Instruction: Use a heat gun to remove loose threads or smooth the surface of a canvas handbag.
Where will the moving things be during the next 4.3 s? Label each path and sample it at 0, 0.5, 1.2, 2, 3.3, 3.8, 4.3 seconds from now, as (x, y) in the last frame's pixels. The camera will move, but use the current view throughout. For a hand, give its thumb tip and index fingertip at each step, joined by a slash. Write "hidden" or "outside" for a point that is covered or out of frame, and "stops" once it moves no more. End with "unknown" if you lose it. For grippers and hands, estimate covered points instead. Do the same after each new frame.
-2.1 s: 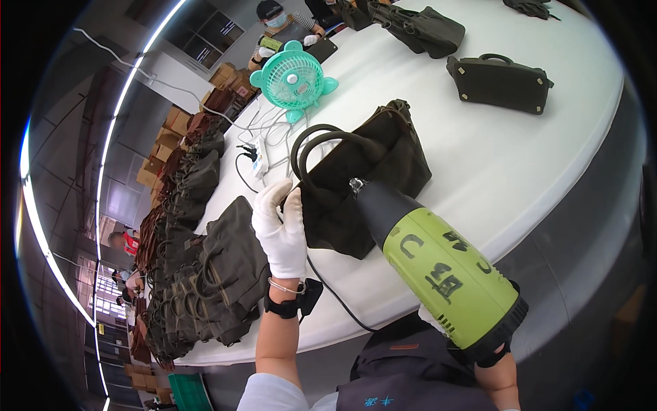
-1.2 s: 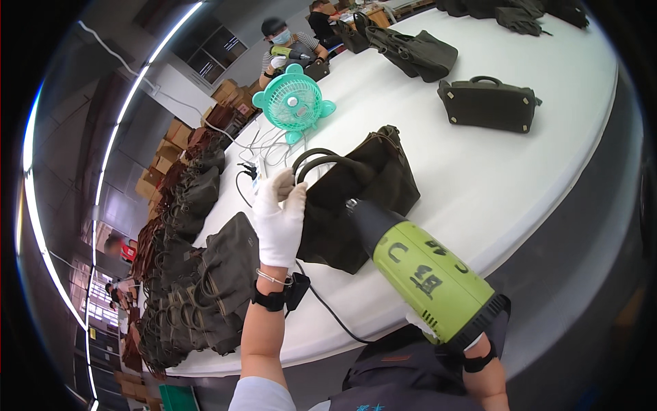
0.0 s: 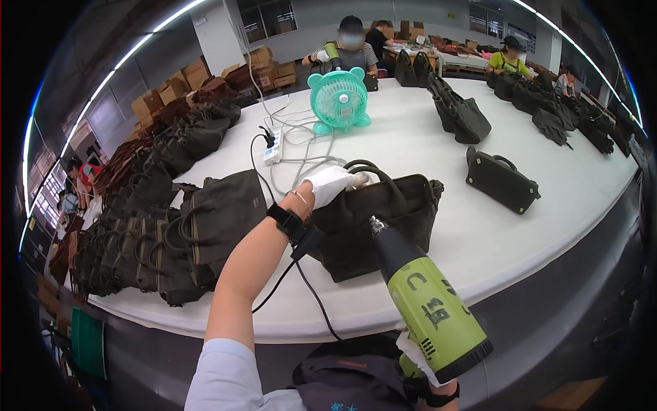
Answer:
left hand: (363, 179)/(355, 189) (364, 178)/(361, 186) (432, 190)/(418, 183) (431, 179)/(416, 184) (362, 162)/(359, 171) (310, 168)/(314, 170) (274, 211)/(278, 211)
right hand: (401, 339)/(408, 325) (397, 351)/(405, 331) (429, 340)/(436, 327) (435, 319)/(440, 305) (441, 318)/(447, 299) (433, 327)/(441, 311) (412, 345)/(419, 324)

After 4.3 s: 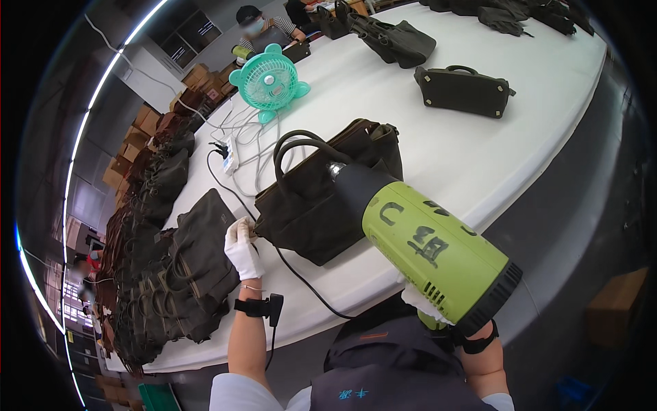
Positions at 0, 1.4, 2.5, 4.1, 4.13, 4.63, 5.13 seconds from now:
left hand: (239, 222)/(244, 220) (268, 253)/(275, 255) stops
right hand: (419, 306)/(420, 280) (458, 290)/(464, 256) (444, 308)/(433, 291) (431, 320)/(436, 299) (432, 319)/(436, 301) (445, 307)/(447, 295) (440, 300)/(440, 278)

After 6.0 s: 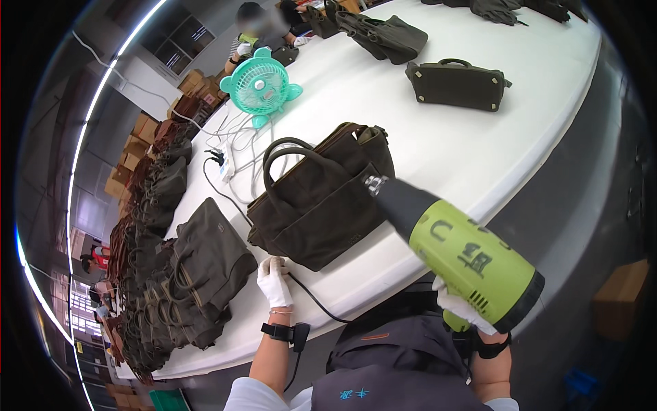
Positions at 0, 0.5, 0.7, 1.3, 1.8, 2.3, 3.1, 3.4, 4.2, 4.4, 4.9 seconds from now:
left hand: (274, 258)/(279, 259) (276, 258)/(280, 259) (276, 259)/(280, 259) (277, 258)/(280, 258) (277, 257)/(281, 258) (280, 256)/(284, 255) (272, 254)/(277, 252) (326, 203)/(312, 179) (376, 162)/(355, 146) (376, 145)/(360, 145) (346, 119)/(349, 138)
right hand: (445, 297)/(445, 273) (449, 286)/(456, 251) (452, 283)/(458, 249) (452, 275)/(455, 247) (461, 282)/(463, 257) (446, 308)/(443, 292) (438, 308)/(432, 289) (438, 313)/(445, 287) (442, 331)/(453, 305) (438, 331)/(449, 300) (444, 315)/(453, 277)

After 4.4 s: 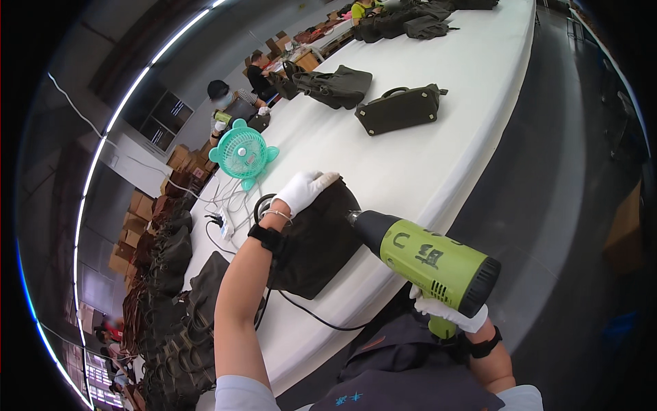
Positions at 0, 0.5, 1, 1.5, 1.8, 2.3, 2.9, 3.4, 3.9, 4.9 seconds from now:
left hand: (336, 178)/(327, 182) (307, 163)/(315, 178) (329, 211)/(322, 173) (344, 207)/(334, 166) (346, 213)/(348, 167) (340, 202)/(344, 162) (314, 180)/(313, 164) (314, 188)/(311, 172) (330, 185)/(325, 160) (255, 213)/(255, 210)
right hand: (418, 305)/(418, 275) (417, 289)/(414, 255) (412, 286)/(409, 257) (424, 295)/(423, 266) (423, 296)/(423, 269) (422, 296)/(420, 268) (413, 282)/(410, 256) (418, 281)/(415, 253) (423, 287)/(420, 257) (417, 277)/(415, 256)

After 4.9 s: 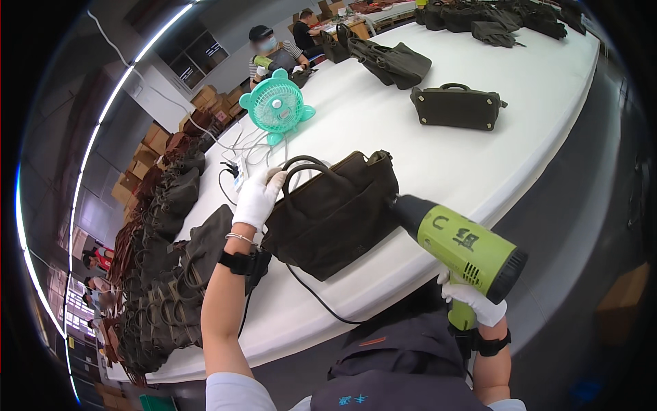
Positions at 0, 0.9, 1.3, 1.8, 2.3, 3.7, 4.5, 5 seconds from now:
left hand: (282, 174)/(281, 170) (281, 194)/(285, 193) (278, 197)/(283, 196) (275, 199)/(281, 200) (268, 204)/(275, 208) (315, 165)/(320, 160) (294, 236)/(302, 186) (356, 220)/(341, 207)
right hand: (445, 290)/(448, 267) (435, 293)/(439, 270) (434, 273)/(437, 251) (440, 279)/(443, 256) (451, 297)/(449, 275) (457, 320)/(459, 309) (437, 336)/(441, 310) (436, 323)/(444, 296)

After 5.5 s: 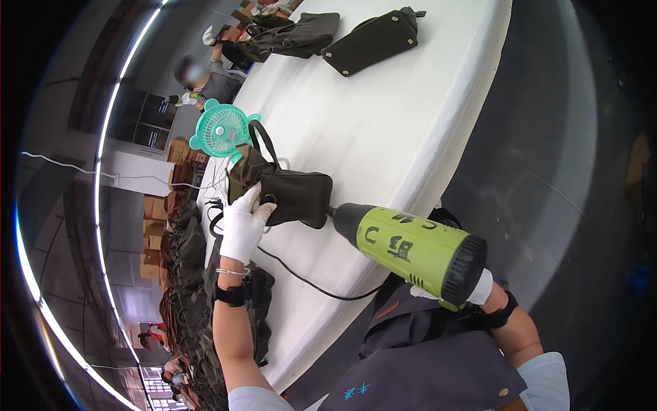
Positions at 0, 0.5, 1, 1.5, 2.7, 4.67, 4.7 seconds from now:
left hand: (273, 205)/(266, 191) (273, 220)/(265, 199) (240, 265)/(238, 260) (288, 188)/(255, 165) (259, 262)/(267, 258) stops
right hand: (416, 289)/(405, 264) (405, 297)/(390, 276) (428, 289)/(418, 270) (412, 293)/(398, 273) (459, 276)/(435, 265) (443, 319)/(427, 309) (445, 316)/(428, 308)

